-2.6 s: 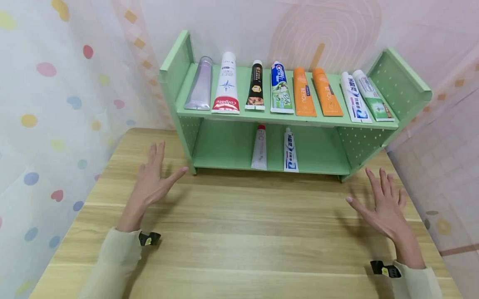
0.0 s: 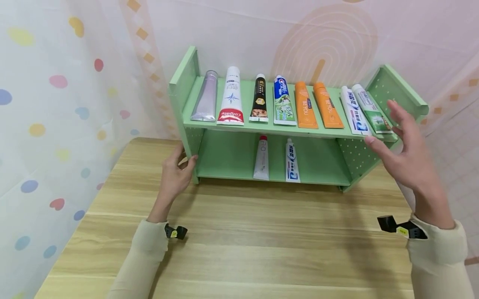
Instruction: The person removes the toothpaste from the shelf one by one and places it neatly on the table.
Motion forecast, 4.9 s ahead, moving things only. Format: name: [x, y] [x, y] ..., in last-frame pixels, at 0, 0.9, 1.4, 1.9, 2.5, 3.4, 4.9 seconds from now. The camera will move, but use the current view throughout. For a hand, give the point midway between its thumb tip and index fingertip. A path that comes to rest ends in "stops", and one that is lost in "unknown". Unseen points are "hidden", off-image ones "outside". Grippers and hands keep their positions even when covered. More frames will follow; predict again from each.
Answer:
green and white toothpaste tube: [371, 109] [371, 109] [371, 109] [371, 109] [369, 109] [367, 109] [373, 99]
right hand: [363, 119] [367, 90] [360, 85] unknown

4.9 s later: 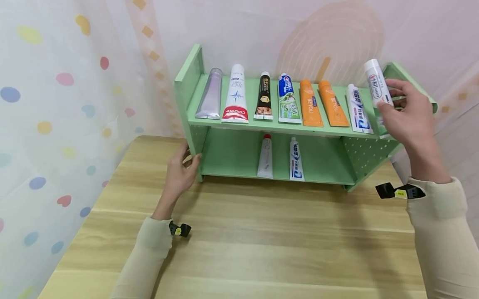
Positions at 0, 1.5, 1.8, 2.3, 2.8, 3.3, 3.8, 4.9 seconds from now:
green and white toothpaste tube: [380, 96] [377, 131] [368, 139] [351, 151] [331, 161] [312, 170] [294, 176] [263, 187]
right hand: [368, 91] [365, 128] [356, 137] [339, 149] [321, 159] [303, 166] [284, 171] [255, 181]

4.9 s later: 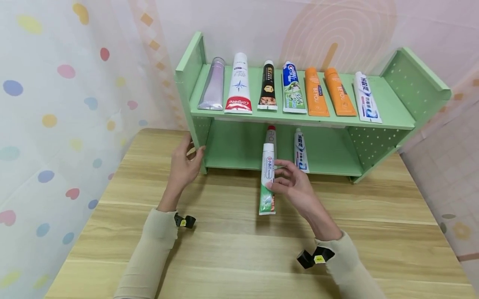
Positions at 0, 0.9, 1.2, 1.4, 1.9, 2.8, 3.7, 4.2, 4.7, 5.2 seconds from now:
green and white toothpaste tube: [267, 179] [240, 192] [231, 197] [227, 199] [220, 202] [215, 204] stops
right hand: [259, 174] [231, 186] [222, 191] [218, 192] [211, 195] [206, 196] [208, 198] [213, 197] [223, 191] [230, 183]

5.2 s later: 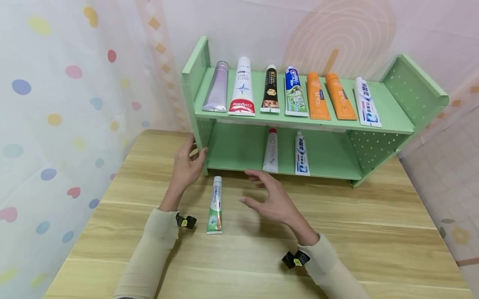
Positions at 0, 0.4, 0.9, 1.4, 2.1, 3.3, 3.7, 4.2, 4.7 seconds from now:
right hand: [232, 184] [243, 176] [255, 166] [268, 158] [297, 138] [366, 84] [368, 84] [363, 84] [358, 90]

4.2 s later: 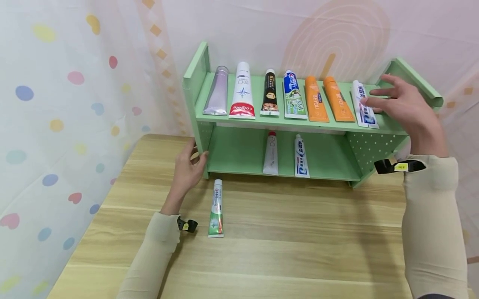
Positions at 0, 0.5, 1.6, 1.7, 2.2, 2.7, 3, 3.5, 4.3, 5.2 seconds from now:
blue and white toothpaste tube: [364, 105] [363, 105] [368, 104] [368, 103] [369, 103] [367, 104] [362, 107] [355, 113] [340, 129] [309, 150]
right hand: [359, 87] [354, 92] [357, 98] [357, 98] [357, 97] [354, 98] [349, 102] [343, 108] [330, 123] [300, 146]

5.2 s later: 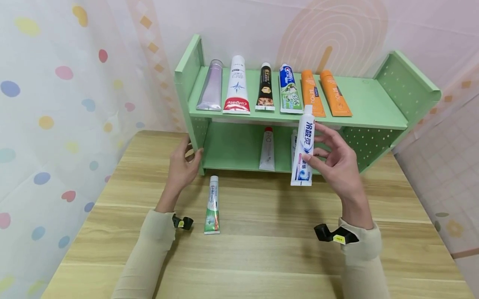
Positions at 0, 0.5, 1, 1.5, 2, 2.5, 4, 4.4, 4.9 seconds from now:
blue and white toothpaste tube: [305, 146] [285, 154] [266, 164] [255, 171] [247, 180] [241, 190] [231, 202] stops
right hand: [296, 142] [277, 149] [258, 159] [246, 165] [237, 174] [232, 183] [223, 195] stops

